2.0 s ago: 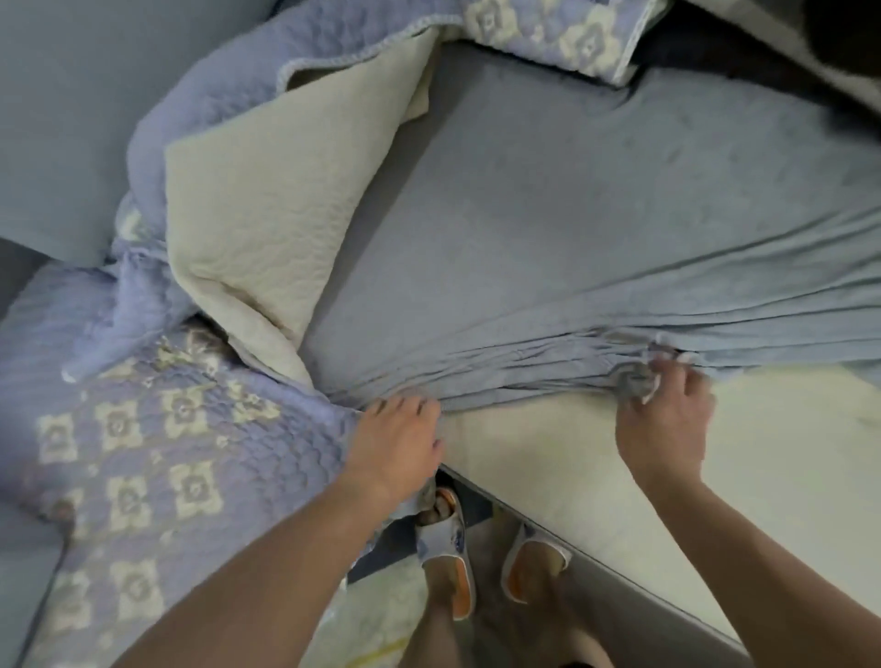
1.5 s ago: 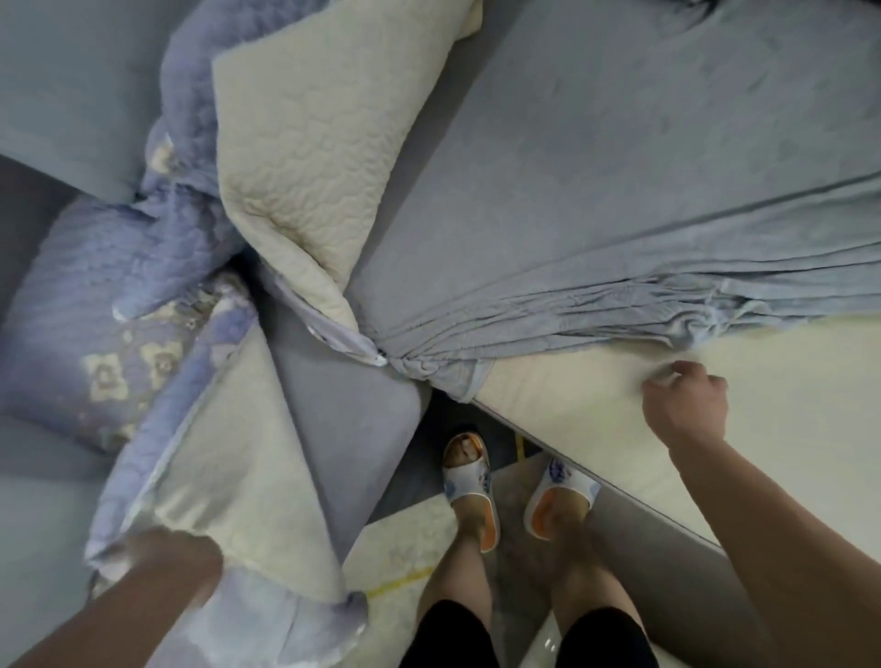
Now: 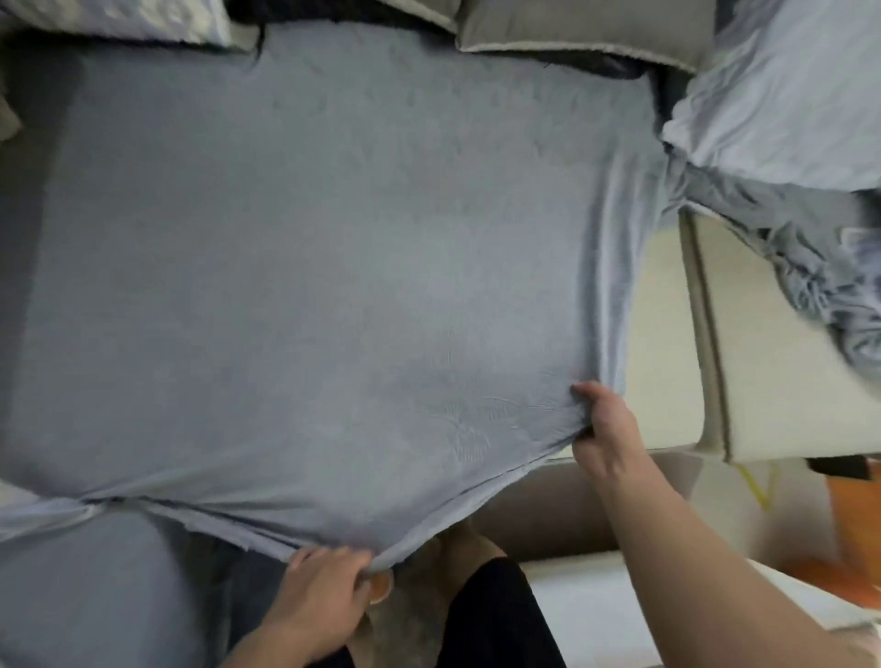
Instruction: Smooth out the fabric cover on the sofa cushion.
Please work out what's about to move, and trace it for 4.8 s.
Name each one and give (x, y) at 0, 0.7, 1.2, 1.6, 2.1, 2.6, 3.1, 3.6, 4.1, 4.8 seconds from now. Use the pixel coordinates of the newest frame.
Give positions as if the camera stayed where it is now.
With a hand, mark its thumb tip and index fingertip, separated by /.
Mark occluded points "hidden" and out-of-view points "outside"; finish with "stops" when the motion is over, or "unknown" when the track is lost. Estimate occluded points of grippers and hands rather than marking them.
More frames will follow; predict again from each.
gray fitted sofa cover: (337, 282) (519, 256) (586, 266) (619, 256) (507, 230) (518, 237) (437, 240) (491, 271) (571, 282) (637, 220)
left hand: (376, 573)/(375, 559) (613, 556)/(588, 519) (641, 545)/(619, 480) (682, 500)/(658, 445) (553, 412)/(572, 430) (621, 431)/(600, 441) (542, 421)/(544, 423) (651, 521)/(634, 517) (654, 471)/(642, 465) (703, 302)/(669, 290)
right hand: (566, 389)/(562, 384) (645, 374)/(640, 387) (771, 436)/(728, 433) (767, 379)/(738, 380) (700, 344)/(675, 332) (658, 417)/(644, 417) (611, 321)/(617, 318) (749, 346)/(729, 350) (699, 453)/(680, 467) (711, 423)/(701, 418)

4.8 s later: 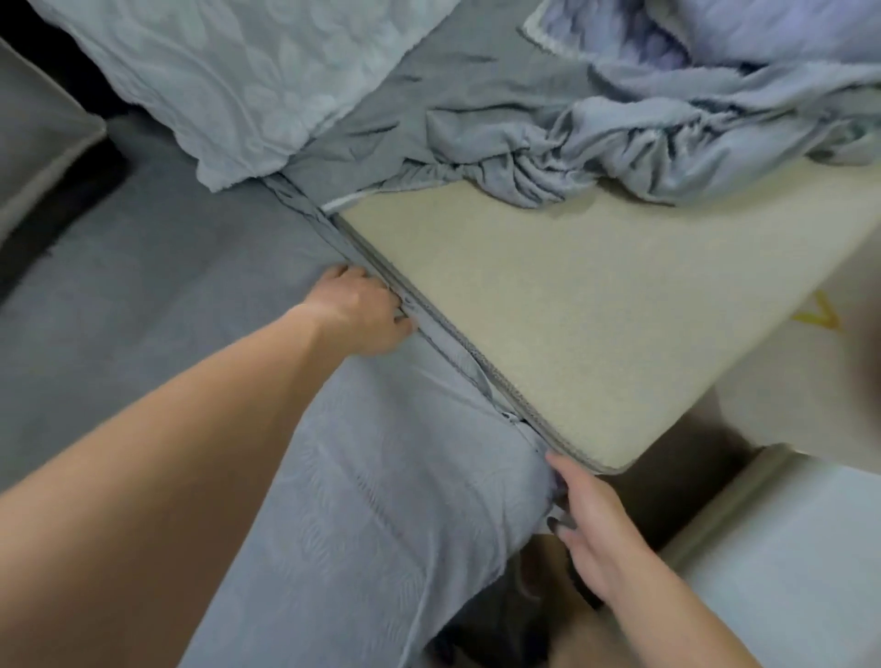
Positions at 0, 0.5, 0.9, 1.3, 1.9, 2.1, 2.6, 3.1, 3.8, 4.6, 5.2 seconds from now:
gray fitted sofa cover: (207, 358) (223, 321) (258, 388) (248, 378) (217, 304) (217, 308) (221, 311) (252, 442) (219, 424) (262, 331) (278, 361)
left hand: (415, 315)/(393, 314) (436, 315)/(437, 288) (405, 337)/(365, 339) (419, 330)/(381, 330) (446, 369)/(425, 367) (430, 359)/(416, 362) (444, 350)/(431, 352) (474, 368)/(453, 374) (382, 282)/(355, 295) (507, 415)/(477, 399) unknown
right hand: (541, 458)/(527, 457) (509, 410)/(505, 409) (511, 460)/(495, 485) (516, 457)/(502, 472) (558, 496)/(544, 486) (523, 440)/(500, 444) (550, 490)/(531, 506) (597, 492)/(588, 507) (500, 474)/(519, 477) (535, 450)/(522, 453) unknown

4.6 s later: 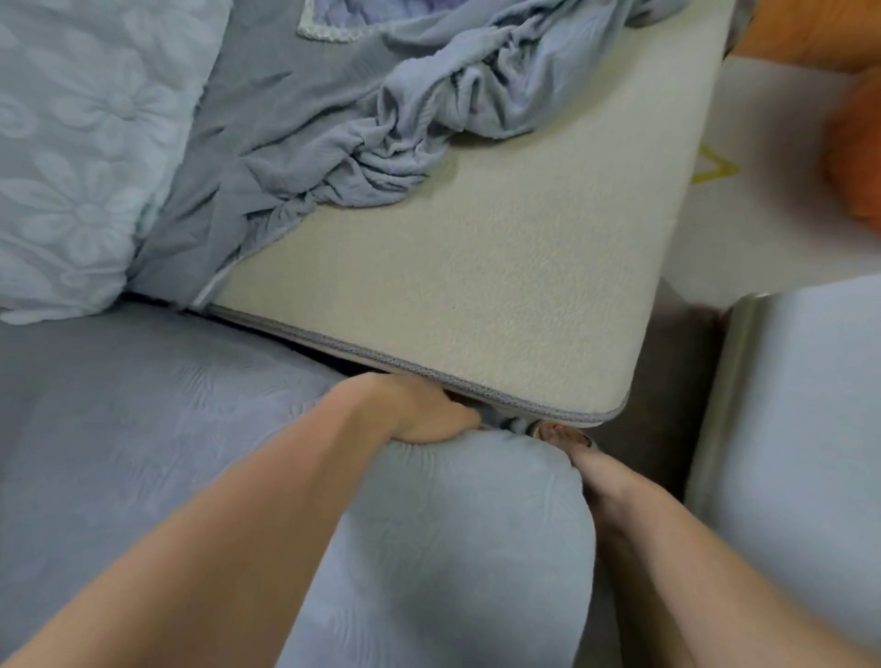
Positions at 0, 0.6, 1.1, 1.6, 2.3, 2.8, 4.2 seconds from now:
gray fitted sofa cover: (193, 468) (231, 487) (258, 501) (282, 521) (154, 656) outside outside

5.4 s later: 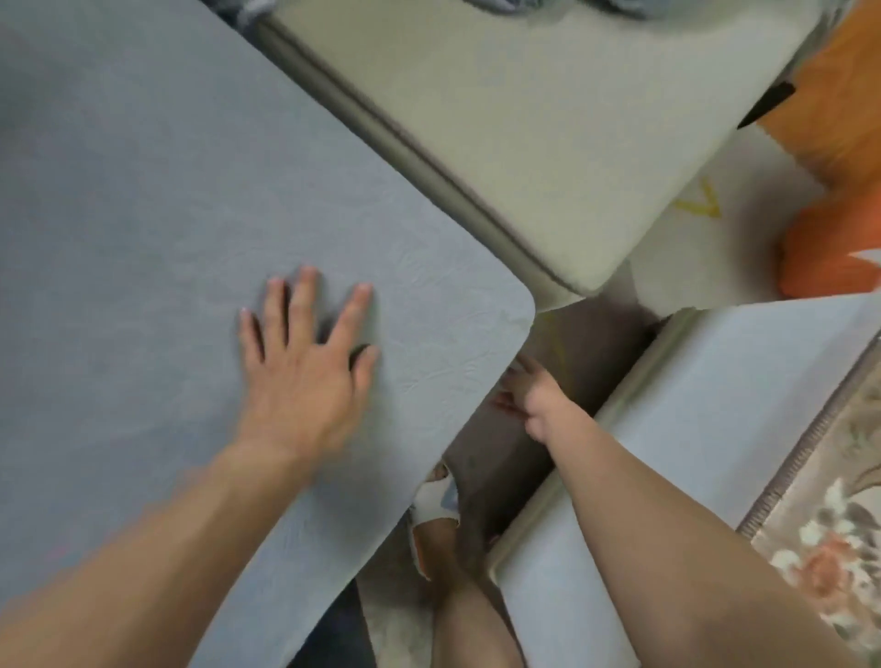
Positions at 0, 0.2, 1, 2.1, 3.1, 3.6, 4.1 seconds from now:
gray fitted sofa cover: (179, 303) (201, 329) (205, 294) (243, 343) (189, 386) (127, 318) (127, 318)
left hand: (370, 341)/(359, 280) (389, 312)/(366, 253) (386, 316)/(359, 256) (392, 313)/(370, 254) (396, 313)/(368, 251) outside/(315, 628) outside
right hand: (498, 378)/(507, 357) (470, 374)/(463, 365) (518, 326)/(503, 324) (489, 386)/(494, 387) (449, 463)/(439, 458) (345, 650)/(345, 636) outside

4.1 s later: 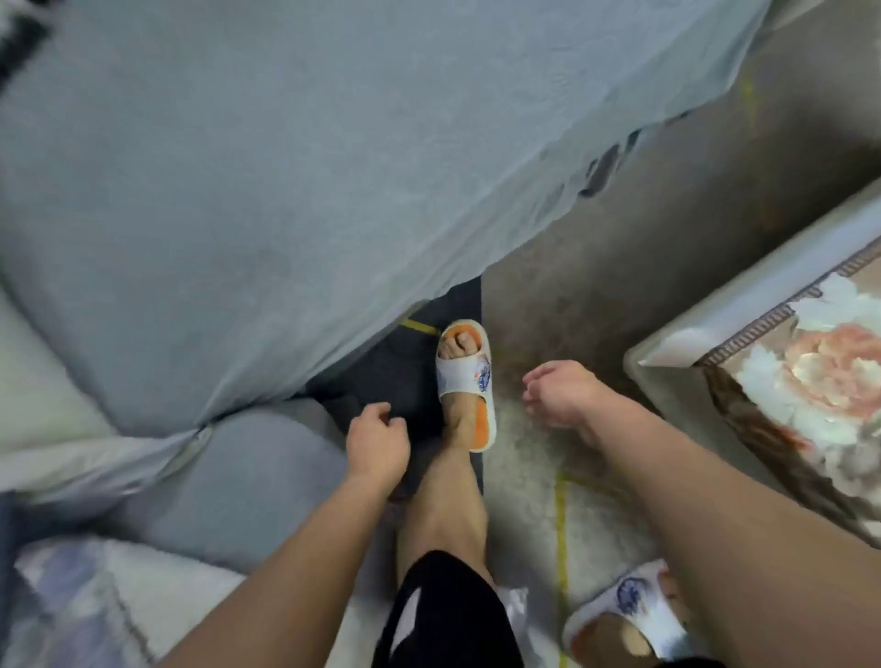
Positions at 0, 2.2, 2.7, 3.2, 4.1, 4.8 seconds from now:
gray fitted sofa cover: (317, 172) (308, 229) (364, 193) (322, 140) outside outside
right hand: (530, 391)/(519, 385) (450, 290)/(448, 278) (490, 281)/(490, 279) (556, 229)/(557, 219) outside outside

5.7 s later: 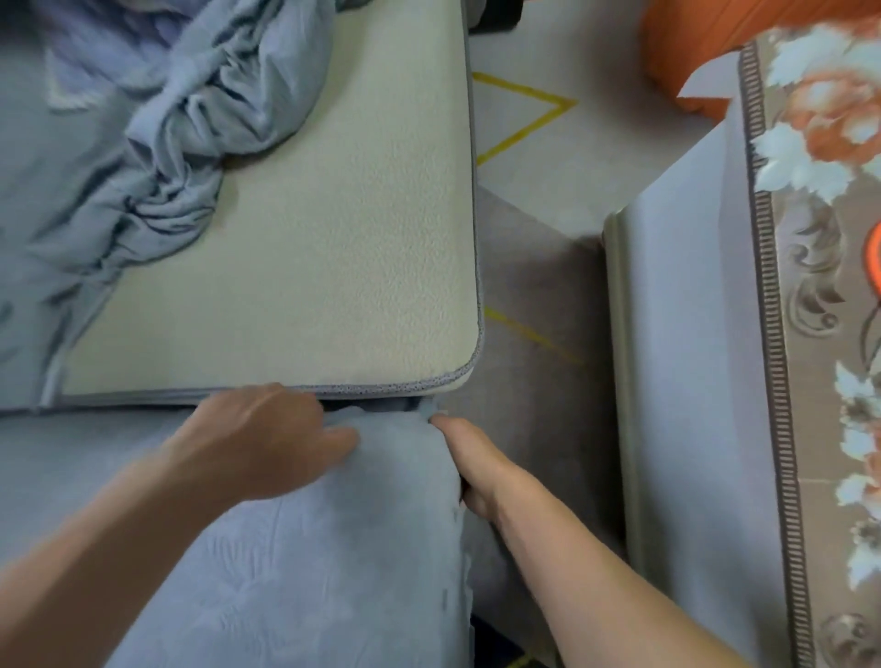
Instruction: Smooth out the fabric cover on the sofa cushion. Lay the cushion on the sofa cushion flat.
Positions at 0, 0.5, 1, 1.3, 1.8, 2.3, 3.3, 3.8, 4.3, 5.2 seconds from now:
gray fitted sofa cover: (234, 551) (235, 564) (214, 568) (152, 571) (169, 565) (224, 533) (134, 613) outside stops
left hand: (355, 417)/(303, 446) (334, 421)/(335, 423) (338, 397)/(329, 411) (303, 491)/(277, 438) (361, 458)/(353, 422) (452, 453)/(437, 458) (317, 468)/(282, 416) outside outside unknown
right hand: (424, 430)/(412, 442) (423, 424)/(413, 431) (433, 408)/(414, 434) (444, 416)/(414, 438) (442, 438)/(434, 432) (551, 370)/(566, 367) (411, 416)/(409, 410) outside outside outside

